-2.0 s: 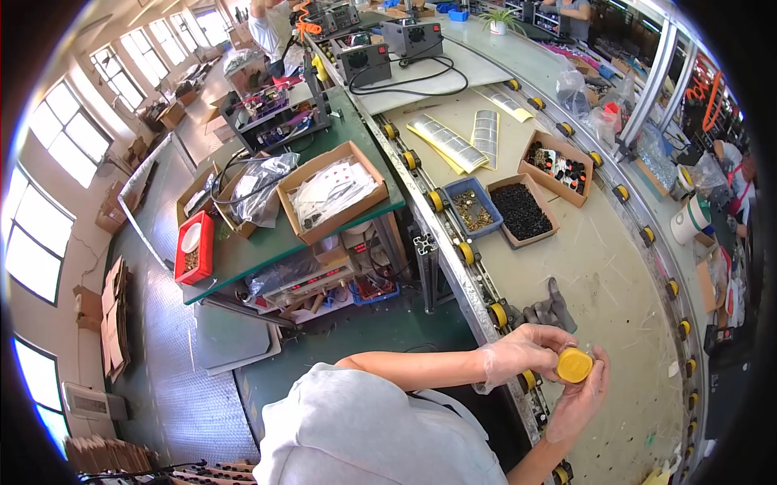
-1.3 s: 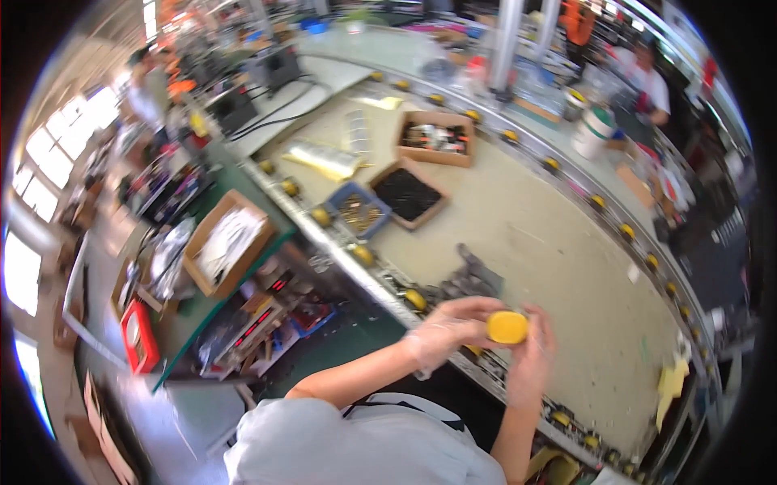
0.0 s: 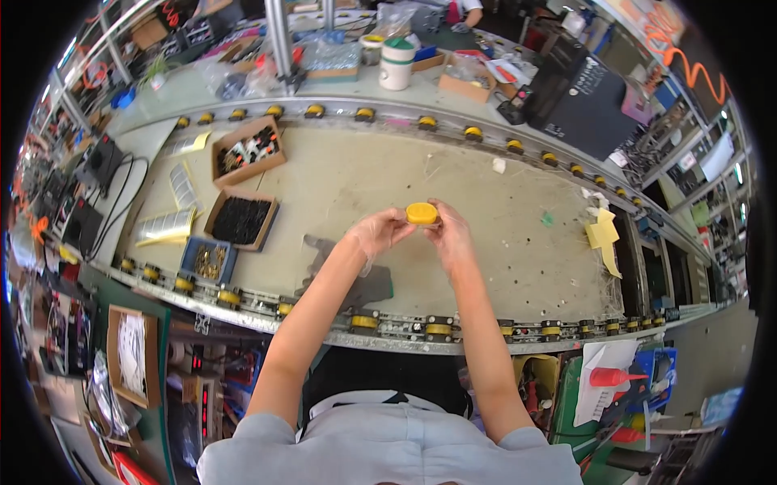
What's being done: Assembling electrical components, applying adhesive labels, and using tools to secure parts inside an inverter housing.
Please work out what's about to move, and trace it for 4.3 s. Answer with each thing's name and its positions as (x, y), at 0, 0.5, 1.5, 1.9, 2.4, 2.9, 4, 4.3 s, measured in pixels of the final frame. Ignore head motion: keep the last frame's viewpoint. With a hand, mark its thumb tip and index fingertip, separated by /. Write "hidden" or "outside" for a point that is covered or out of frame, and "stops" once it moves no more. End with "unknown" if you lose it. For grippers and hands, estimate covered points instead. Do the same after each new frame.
round yellow cake: (421, 213) (464, 180) (456, 205) (468, 207) (472, 215) (479, 224) (522, 241) (581, 420)
small clear plastic tray: (421, 217) (462, 184) (454, 209) (464, 208) (468, 215) (473, 222) (471, 231) (477, 272)
left hand: (405, 214)/(405, 212) (445, 182)/(446, 181) (446, 209)/(450, 204) (458, 214)/(456, 197) (462, 222)/(460, 201) (468, 243)/(473, 215) (465, 252)/(465, 223) (467, 281)/(473, 261)
right hand: (443, 205)/(430, 202) (483, 173)/(473, 170) (474, 207)/(468, 201) (482, 213)/(484, 202) (486, 223)/(491, 215) (493, 228)/(496, 220) (535, 251)/(538, 231) (610, 414)/(610, 400)

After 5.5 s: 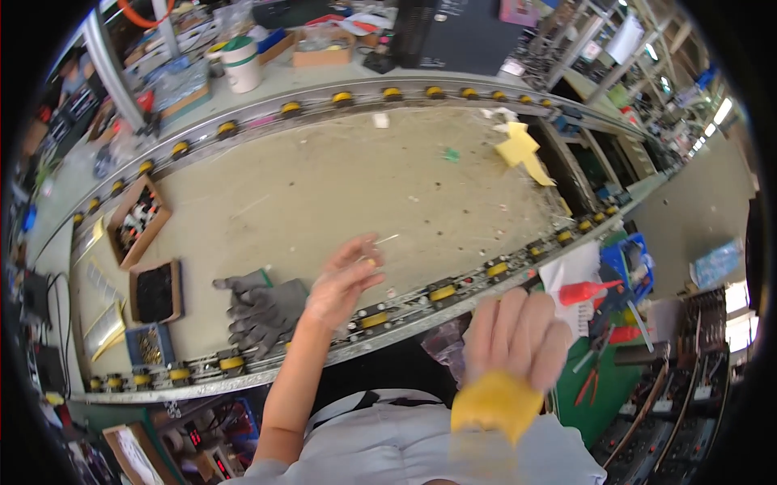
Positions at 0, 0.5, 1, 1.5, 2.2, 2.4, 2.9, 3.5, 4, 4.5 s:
round yellow cake: (495, 407) (408, 250) (400, 250) (397, 237) (425, 189) (426, 189) (429, 189) (291, 172) (198, 185) (187, 195)
small clear plastic tray: (382, 246) (391, 247) (394, 250) (391, 235) (426, 187) (426, 187) (426, 189) (285, 173) (197, 186) (186, 196)
left hand: (370, 267)/(373, 237) (382, 264)/(382, 233) (380, 259)/(382, 233) (377, 242)/(378, 222) (509, 141)/(518, 118) (543, 126)/(555, 103) (161, 230)/(149, 227) (89, 345)/(79, 346) (52, 364)/(43, 371) (74, 342)/(69, 347)
right hand: (544, 397)/(535, 381) (420, 257)/(425, 241) (417, 260)/(425, 214) (389, 261)/(389, 213) (410, 199)/(424, 165) (412, 202)/(425, 169) (416, 202)/(422, 168) (289, 193)/(279, 148) (191, 208)/(197, 157) (179, 219)/(187, 168)

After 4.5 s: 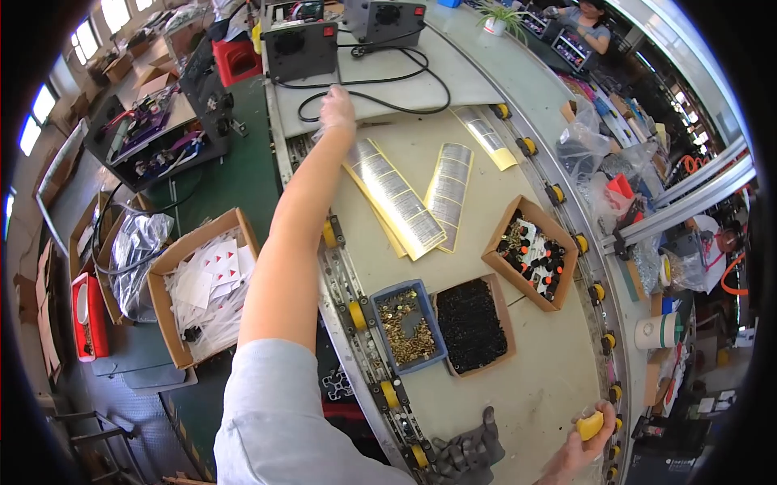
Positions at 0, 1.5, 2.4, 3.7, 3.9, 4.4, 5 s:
round yellow cake: (590, 426) outside hidden hidden (571, 477) hidden hidden
small clear plastic tray: (589, 422) outside hidden hidden hidden hidden hidden
pale grey pallet board: (388, 87) (477, 286) (495, 378) stops
grey inverter housing with cord: (300, 45) (395, 188) (424, 269) stops
grey inverter housing with cord: (386, 21) (506, 136) (533, 216) stops
left hand: (343, 103)/(333, 92) (470, 373)/(449, 355) (427, 436)/(404, 433) (387, 329)/(385, 324) (357, 351)/(358, 338) (259, 415)/(260, 415) (264, 437)/(263, 435)
right hand: (575, 432)/(607, 404) outside/(583, 480) (564, 463)/(583, 456) (569, 468)/(590, 465) (568, 475)/(591, 466) (538, 456)/(567, 442) (544, 449)/(570, 440)

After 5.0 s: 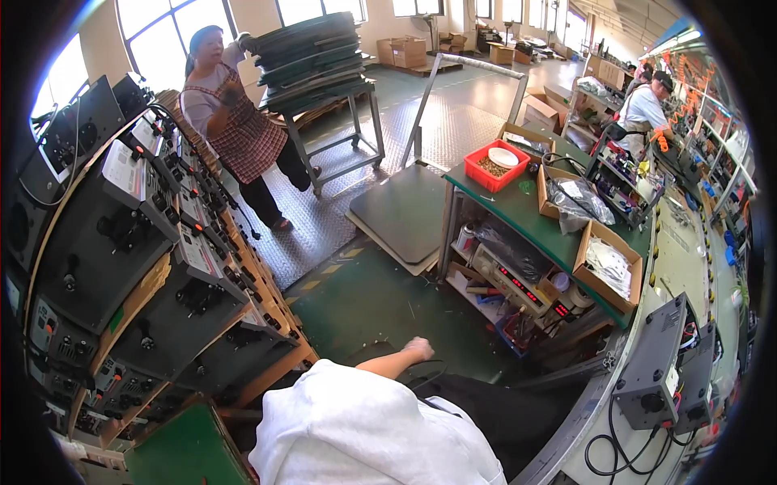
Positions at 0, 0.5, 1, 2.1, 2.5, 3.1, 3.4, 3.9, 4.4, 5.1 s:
left hand: (429, 352)/(424, 350) (446, 356)/(440, 349) (444, 360)/(437, 354) (445, 361)/(442, 354) (438, 362)/(434, 355) (438, 372)/(436, 365) (441, 370)/(438, 357) (438, 370)/(436, 356) (441, 366)/(439, 353) (426, 237)/(427, 211)

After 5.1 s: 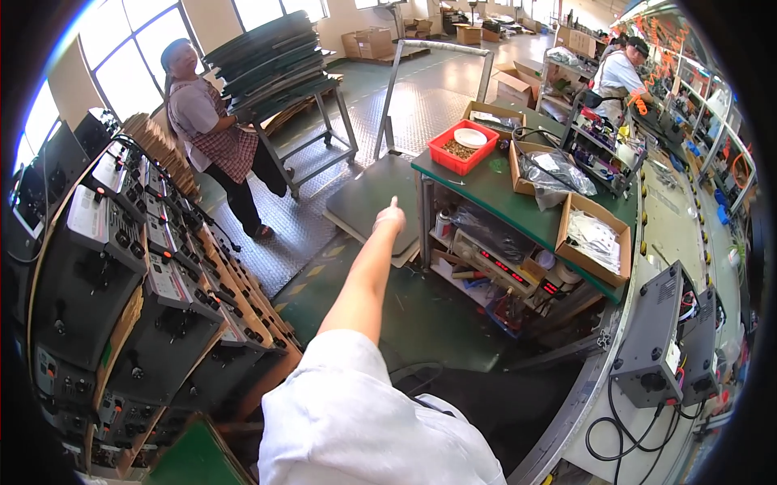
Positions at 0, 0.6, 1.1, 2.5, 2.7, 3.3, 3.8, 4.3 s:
left hand: (396, 225)/(395, 198) (376, 239)/(376, 228) (433, 362)/(428, 357) (435, 358)/(432, 352) (433, 357)/(431, 351) (437, 357)/(434, 352) (399, 218)/(396, 215) (504, 353)/(513, 340)
right hand: outside outside outside outside outside outside outside (593, 481)/outside

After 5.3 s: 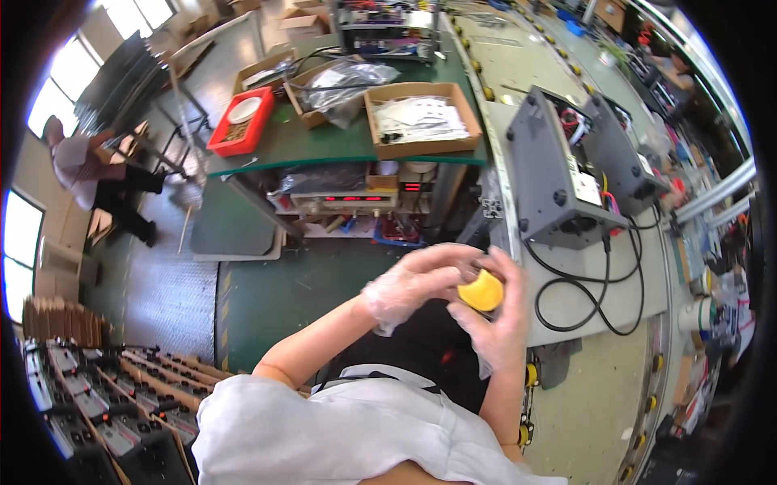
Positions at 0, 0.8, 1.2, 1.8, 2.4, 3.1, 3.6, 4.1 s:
round yellow cake: (482, 291) (461, 291) (328, 445) hidden hidden outside hidden hidden
small clear plastic tray: (481, 284) (463, 283) (333, 435) hidden hidden outside outside (341, 322)
left hand: (457, 274)/(477, 258) (415, 281)/(437, 253) outside/(311, 406) outside/(277, 479) outside/(275, 458) outside outside (256, 351)/(307, 255)
right hand: (454, 304)/(496, 254) (513, 277)/(494, 252) (439, 454)/(399, 383) outside/(419, 436) outside/(446, 443) outside outside (421, 320)/(418, 259)

